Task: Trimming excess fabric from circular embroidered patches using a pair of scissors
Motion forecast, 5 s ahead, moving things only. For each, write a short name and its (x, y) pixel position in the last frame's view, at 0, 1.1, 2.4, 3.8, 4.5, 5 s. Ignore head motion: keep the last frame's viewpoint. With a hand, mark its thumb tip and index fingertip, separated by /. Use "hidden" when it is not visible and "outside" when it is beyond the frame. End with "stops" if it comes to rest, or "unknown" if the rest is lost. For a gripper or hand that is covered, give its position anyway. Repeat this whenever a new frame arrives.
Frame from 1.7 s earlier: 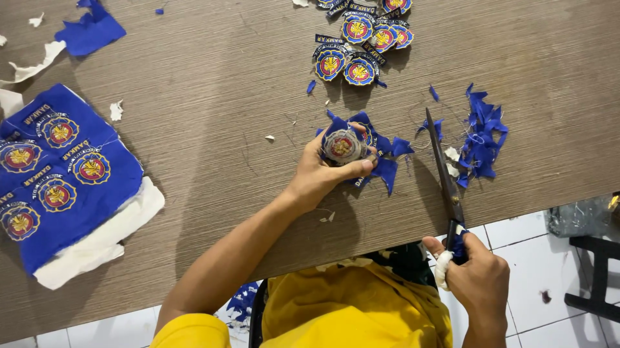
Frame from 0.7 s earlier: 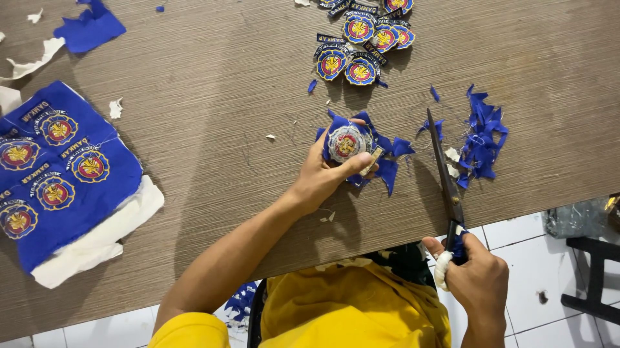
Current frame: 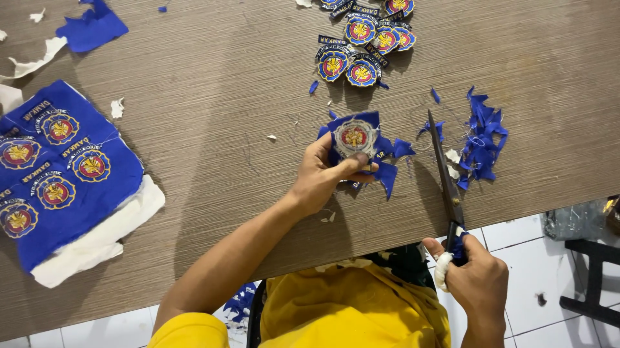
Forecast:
large black scissors: (452, 202) (453, 202) (461, 147) (535, 146) (494, 166) (426, 206)
embroidered patch with blue fabric edges: (355, 138) (366, 152) (398, 213) (418, 196) (393, 155) (370, 146)
left hand: (364, 160)/(362, 144) (378, 174)/(374, 137) (391, 210)/(395, 202) (379, 174)/(382, 172) (366, 161)/(369, 148) (355, 157)/(356, 145)
right hand: (425, 243)/(461, 265) (425, 244)/(459, 263) (411, 207)/(429, 207) (440, 194)/(460, 204) (449, 230)/(457, 223) (421, 251)/(459, 265)

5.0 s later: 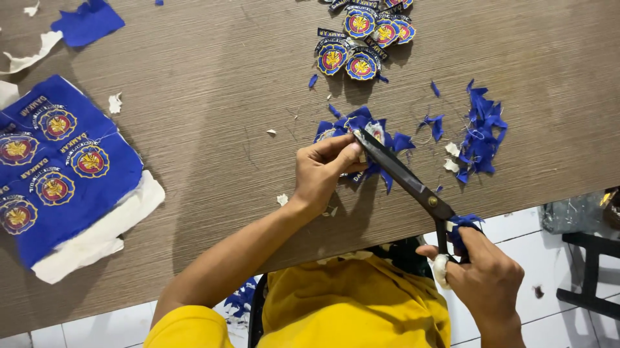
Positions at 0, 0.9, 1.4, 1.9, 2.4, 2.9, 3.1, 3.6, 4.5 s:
large black scissors: (426, 198) (436, 195) (446, 191) (494, 176) (417, 220) (411, 216) (412, 211) (402, 218) (401, 208)
embroidered patch with blue fabric edges: (370, 138) (369, 147) (367, 156) (367, 117) (361, 115) (350, 125) (355, 128) (350, 128) (363, 133)
left hand: (356, 150)/(357, 138) (352, 147)/(355, 132) (355, 149)/(359, 138) (348, 132)/(349, 130) (356, 142)/(353, 132) (352, 140)/(328, 99) (356, 145)/(330, 104) (353, 141)/(323, 104) (358, 149)/(336, 116)
right hand: (422, 243)/(459, 256) (436, 239)/(481, 248) (443, 232)/(498, 251) (483, 236)/(514, 240) (441, 272)/(432, 276) (443, 284)/(429, 281) (449, 271)/(426, 272) (446, 275)/(425, 279) (413, 272)/(421, 270)

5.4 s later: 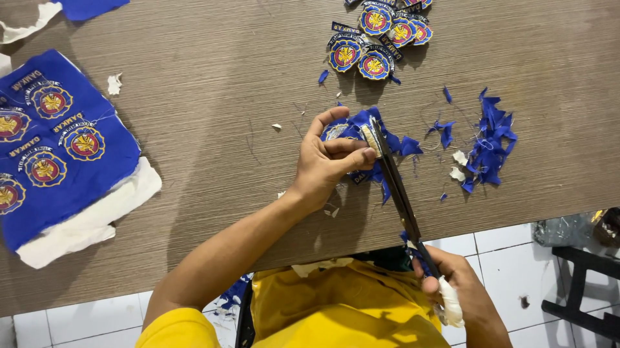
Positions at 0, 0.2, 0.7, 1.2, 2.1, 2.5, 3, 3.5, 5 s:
large black scissors: (407, 215) (407, 214) (404, 216) (404, 225) (424, 226) (425, 228) (428, 231) (422, 231) (407, 220)
embroidered patch with blue fabric edges: (374, 137) (374, 137) (382, 130) (378, 136) (389, 150) (383, 149) (382, 140) (387, 132) (397, 145)
left hand: (369, 154)/(347, 115) (368, 155)/(347, 114) (369, 155)/(351, 117) (359, 134)/(362, 136) (373, 157)/(370, 116) (382, 172)/(382, 154) (378, 166)/(377, 143) (369, 148)/(365, 152) (376, 161)/(369, 152)
right hand: (411, 276)/(420, 276) (412, 275)/(420, 276) (410, 273)/(417, 285) (400, 278)/(422, 281) (425, 290)/(430, 288) (432, 288)/(429, 285) (434, 289)/(431, 288) (429, 289)/(427, 291) (412, 279)/(415, 273)

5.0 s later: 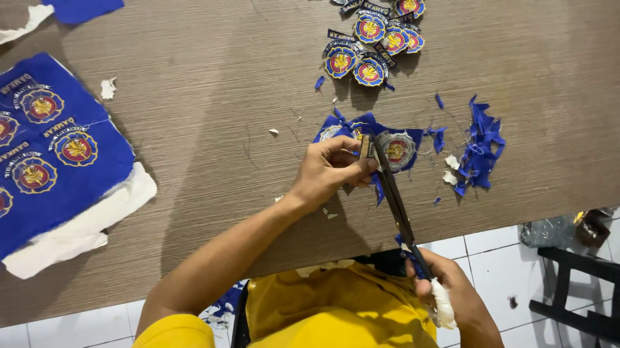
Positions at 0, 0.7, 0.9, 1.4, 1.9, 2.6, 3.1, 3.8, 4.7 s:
embroidered patch with blue fabric edges: (394, 151) (394, 151) (396, 153) (396, 159) (399, 161) (400, 164) (399, 163) (389, 152) (376, 163)
left hand: (374, 166)/(367, 157) (374, 167)/(364, 160) (374, 167)/(364, 162) (374, 171)/(363, 160) (377, 172)/(365, 162) (375, 174)/(362, 162) (374, 173)/(362, 161) (379, 175)/(360, 178) (380, 182)/(375, 175)
right hand: (409, 282)/(411, 276) (409, 279)/(414, 278) (411, 270)/(413, 274) (416, 270)/(414, 275) (412, 266)/(411, 274) (410, 272)/(412, 275) (403, 278)/(411, 275) (413, 277)/(399, 275) (439, 296)/(397, 274)

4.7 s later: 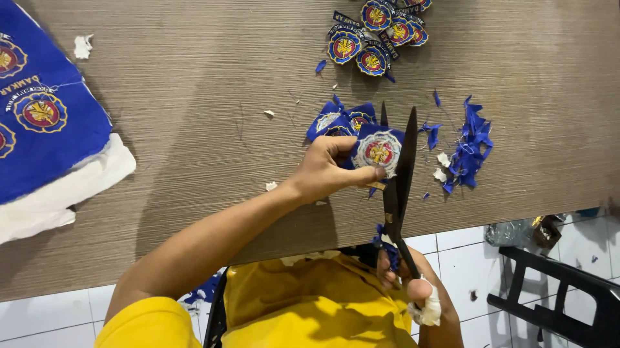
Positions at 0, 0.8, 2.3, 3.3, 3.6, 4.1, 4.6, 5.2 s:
embroidered patch with blue fabric edges: (378, 154) (375, 159) (379, 173) (370, 170) (367, 169) (367, 172) (367, 173) (374, 178)
right hand: (428, 289)/(385, 266) (410, 282)/(382, 261) (413, 281)/(385, 262) (398, 256)/(392, 261) (397, 266)/(390, 261) (396, 247)/(388, 257) (398, 244)/(391, 261) (393, 246)/(386, 258)

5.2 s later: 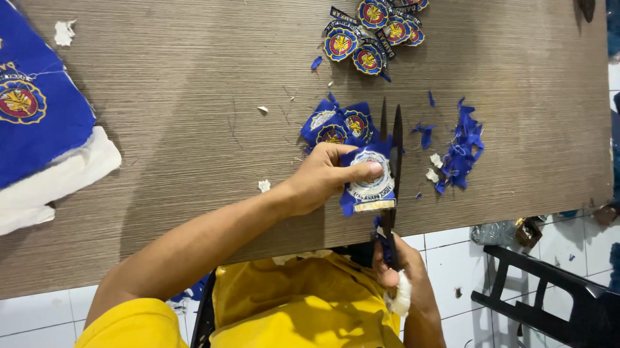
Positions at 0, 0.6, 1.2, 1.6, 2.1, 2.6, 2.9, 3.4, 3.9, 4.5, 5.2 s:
large black scissors: (389, 211) (388, 213) (400, 227) (400, 223) (397, 226) (397, 224) (397, 225) (397, 223) (395, 222) (397, 222) (398, 228)
embroidered patch with blue fabric edges: (369, 178) (369, 180) (366, 152) (371, 161) (370, 165) (371, 167) (372, 169) (372, 169) (372, 178) (373, 182) (365, 181)
left hand: (378, 170)/(376, 175) (378, 174)/(378, 175) (373, 159)/(365, 149) (372, 171)/(371, 156) (376, 176)/(372, 169) (378, 179)/(375, 175) (378, 180)/(376, 176) (378, 180)/(377, 176) (382, 181)/(366, 188) (384, 185)/(380, 187) (379, 185)/(359, 190)
right hand: (385, 246)/(378, 257) (396, 270)/(378, 262) (420, 298)/(390, 279) (421, 300)/(392, 281) (421, 304)/(389, 283) (419, 303)/(390, 283) (423, 303)/(389, 282) (419, 301)/(390, 282) (415, 294)/(387, 278) (404, 280)/(390, 281) (420, 306)/(394, 287)

